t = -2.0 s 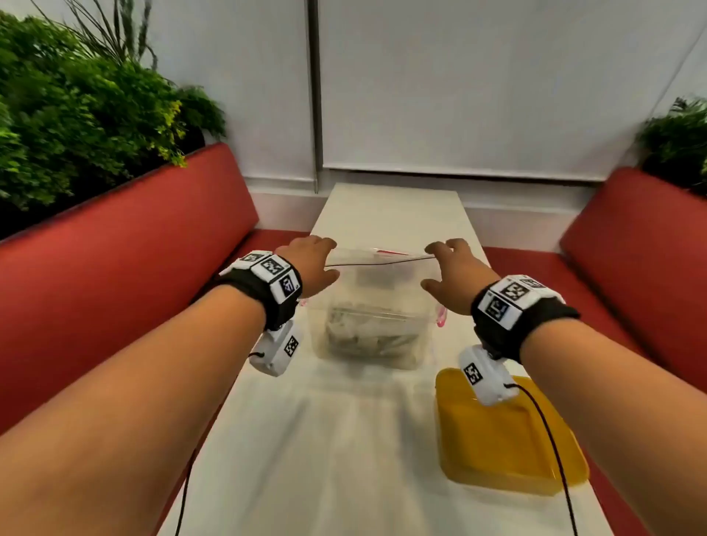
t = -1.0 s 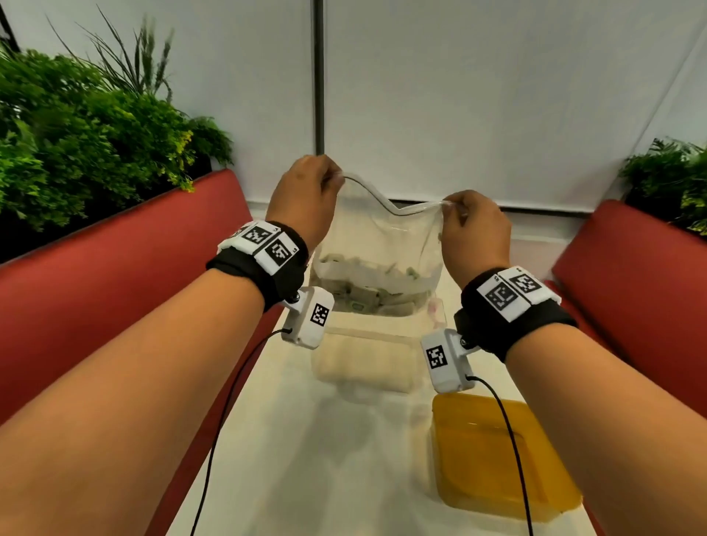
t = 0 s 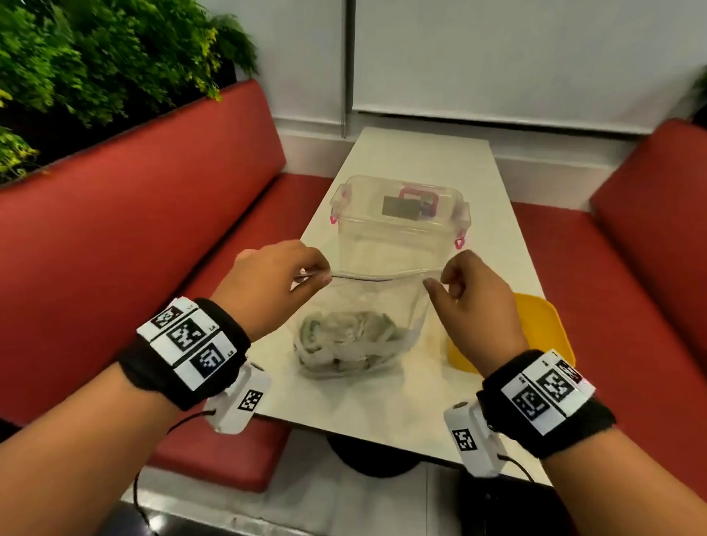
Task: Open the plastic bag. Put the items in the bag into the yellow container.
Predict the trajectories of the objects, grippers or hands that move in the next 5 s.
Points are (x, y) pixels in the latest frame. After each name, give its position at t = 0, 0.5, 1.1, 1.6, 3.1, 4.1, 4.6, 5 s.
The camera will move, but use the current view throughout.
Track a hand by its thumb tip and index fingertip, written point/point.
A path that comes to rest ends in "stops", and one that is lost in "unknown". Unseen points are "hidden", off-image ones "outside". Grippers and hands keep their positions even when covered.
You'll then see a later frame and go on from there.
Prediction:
clear zip plastic bag: (356, 326) (353, 338) (357, 338) (358, 333) (371, 352) (362, 343) (366, 357) (367, 356)
left hand: (331, 272)/(329, 275) (359, 307)/(356, 306) (368, 316)/(358, 326) (335, 286)/(330, 294) (358, 346)/(328, 353) (366, 314)/(331, 300) (342, 340)/(330, 320) (319, 335)/(343, 335)
right hand: (427, 282)/(444, 282) (379, 286)/(372, 314) (372, 318)/(371, 331) (394, 320)/(404, 333) (418, 325)/(424, 339) (390, 310)/(399, 304) (404, 328)/(396, 328) (403, 335)/(388, 341)

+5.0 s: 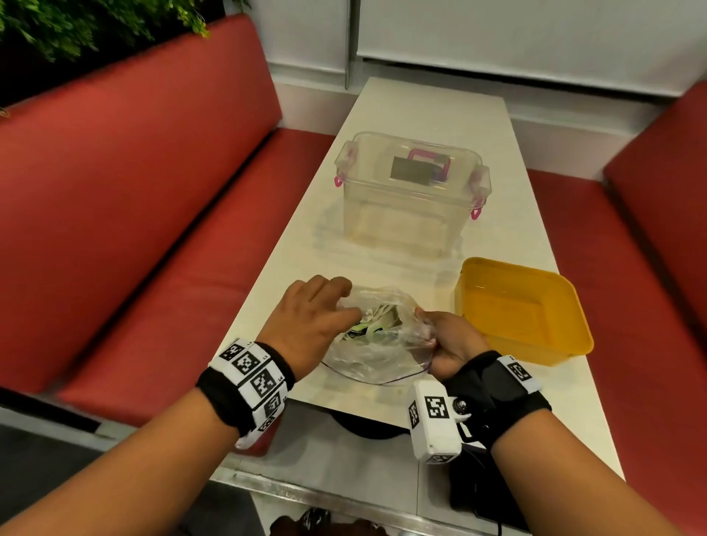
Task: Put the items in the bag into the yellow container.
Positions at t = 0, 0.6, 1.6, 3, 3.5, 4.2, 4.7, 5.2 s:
clear zip plastic bag: (376, 335) (366, 322) (365, 301) (346, 308) (352, 305) (380, 295) stops
handful of tea bags: hidden hidden hidden (340, 300) (348, 290) (394, 285) (455, 290) (473, 290)
left hand: (325, 312)/(351, 313) (360, 329)/(344, 255) (334, 309)/(340, 288) (310, 336)/(326, 282) (314, 330)/(322, 280) (406, 256)/(395, 238) (467, 294)/(459, 272) (481, 292)/(479, 283)
right hand: (414, 312)/(396, 317) (373, 290)/(371, 287) (377, 326)/(387, 280) (353, 305)/(351, 296) (364, 292)/(362, 296) (403, 269)/(401, 277) (468, 283)/(465, 293) (493, 283)/(497, 284)

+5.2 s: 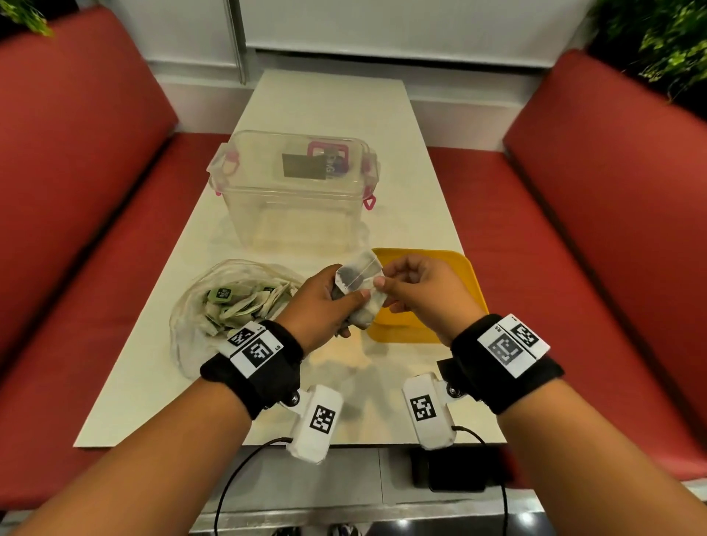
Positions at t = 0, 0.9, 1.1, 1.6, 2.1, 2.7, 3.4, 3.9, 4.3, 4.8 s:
handful of tea bags: (360, 287) (367, 289) (364, 288) (373, 307) (377, 304) hidden hidden (351, 303) (354, 277) (346, 272)
tea bag with green tag: hidden (407, 263) (410, 273) (406, 308) (407, 300) (397, 265) (378, 282) stops
left hand: (367, 288)/(366, 279) (363, 283)/(373, 235) (357, 277)/(381, 271) (392, 296)/(386, 297) (394, 290)/(386, 293) (375, 286)/(355, 304) (364, 304)/(358, 317) (350, 280)/(350, 291) (356, 265)/(351, 261) (364, 265)/(352, 267)
right hand: (377, 277)/(383, 277) (426, 254)/(414, 256) (419, 252)/(418, 251) (389, 280)/(392, 281) (407, 276)/(403, 275) (403, 253)/(401, 251) (381, 265)/(384, 266) (380, 254)/(386, 249) (357, 242)/(361, 252) (371, 255)/(374, 249)

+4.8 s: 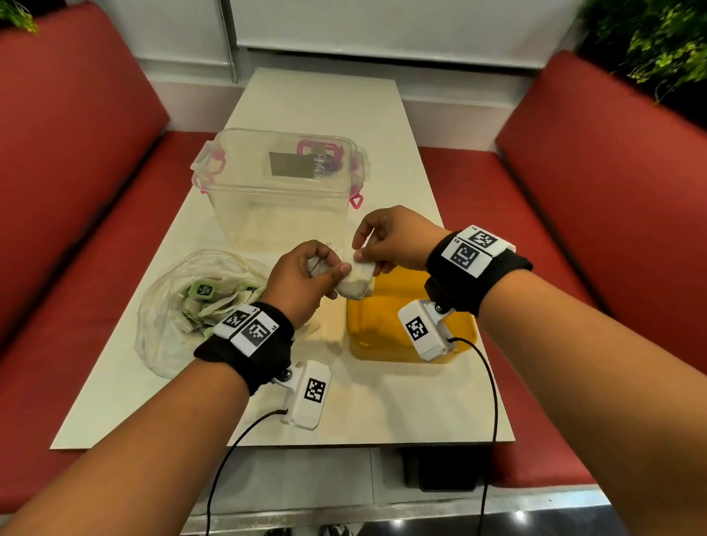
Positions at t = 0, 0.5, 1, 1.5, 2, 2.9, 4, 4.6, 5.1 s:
handful of tea bags: (329, 271) (341, 278) (336, 277) (326, 281) (327, 281) (330, 270) (341, 273) (339, 291) (336, 292)
left hand: (347, 264)/(334, 266) (370, 281)/(348, 274) (355, 273)/(345, 279) (331, 270)/(337, 277) (326, 270)/(337, 275) (346, 270)/(328, 256) (354, 275)/(350, 261) (348, 276)/(343, 259) (344, 277)/(342, 272)
right hand: (354, 254)/(357, 248) (366, 251)/(363, 255) (358, 259)/(358, 256) (370, 270)/(372, 267) (366, 273)/(368, 274) (345, 263)/(346, 255) (363, 246)/(351, 254) (359, 243)/(359, 245) (361, 251)/(363, 248)

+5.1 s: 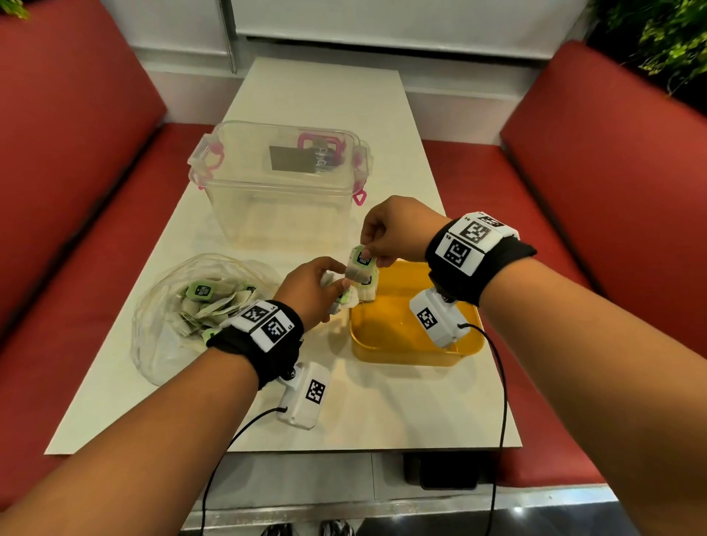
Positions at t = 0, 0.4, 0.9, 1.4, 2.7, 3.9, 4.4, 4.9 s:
handful of tea bags: (339, 293) (325, 291) (325, 295) (335, 284) (338, 293) (321, 291) (326, 286) (330, 293)
tea bag with green tag: (361, 265) (369, 289) (364, 289) (365, 301) (365, 301) hidden hidden hidden
tea bag with green tag: hidden hidden hidden hidden hidden hidden (342, 282) (363, 278)
left hand: (347, 277)/(345, 272) (332, 273)/(331, 266) (331, 275)/(329, 268) (342, 262)/(338, 257) (359, 293)/(351, 295) (327, 284)/(336, 282) (332, 285)/(328, 278) (345, 277)/(341, 269)
right hand: (365, 251)/(367, 248) (371, 277)/(374, 274) (364, 269)/(370, 266) (343, 281)/(346, 274) (359, 286)/(360, 275) (366, 284)/(369, 282) (343, 267)/(351, 267) (370, 261)/(362, 262)

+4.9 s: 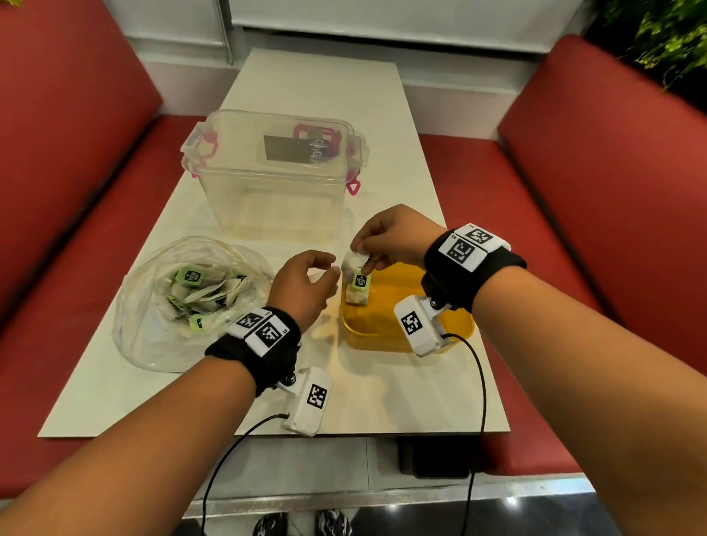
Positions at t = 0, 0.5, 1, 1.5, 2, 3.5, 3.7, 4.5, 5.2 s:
handful of tea bags: (322, 280) (326, 287) (329, 294) (325, 285) hidden hidden hidden hidden hidden
tea bag with green tag: (353, 264) (349, 264) (360, 293) (356, 291) (356, 300) (356, 300) (356, 300) hidden hidden
tea bag with green tag: hidden hidden hidden hidden (332, 279) (356, 268) (365, 288) (357, 301) (358, 306)
left hand: (337, 264)/(333, 257) (346, 271)/(342, 270) (319, 280)/(316, 266) (330, 283)/(318, 264) (320, 277)/(325, 259) (348, 270)/(339, 256) (344, 292)/(339, 284) stops
right hand: (362, 248)/(354, 249) (360, 248)/(358, 250) (362, 276)/(363, 276) (358, 273)/(359, 274) (342, 271)/(332, 266) (359, 251)/(360, 252) (366, 271)/(368, 271) (361, 280)/(363, 280) (358, 292)/(377, 289)

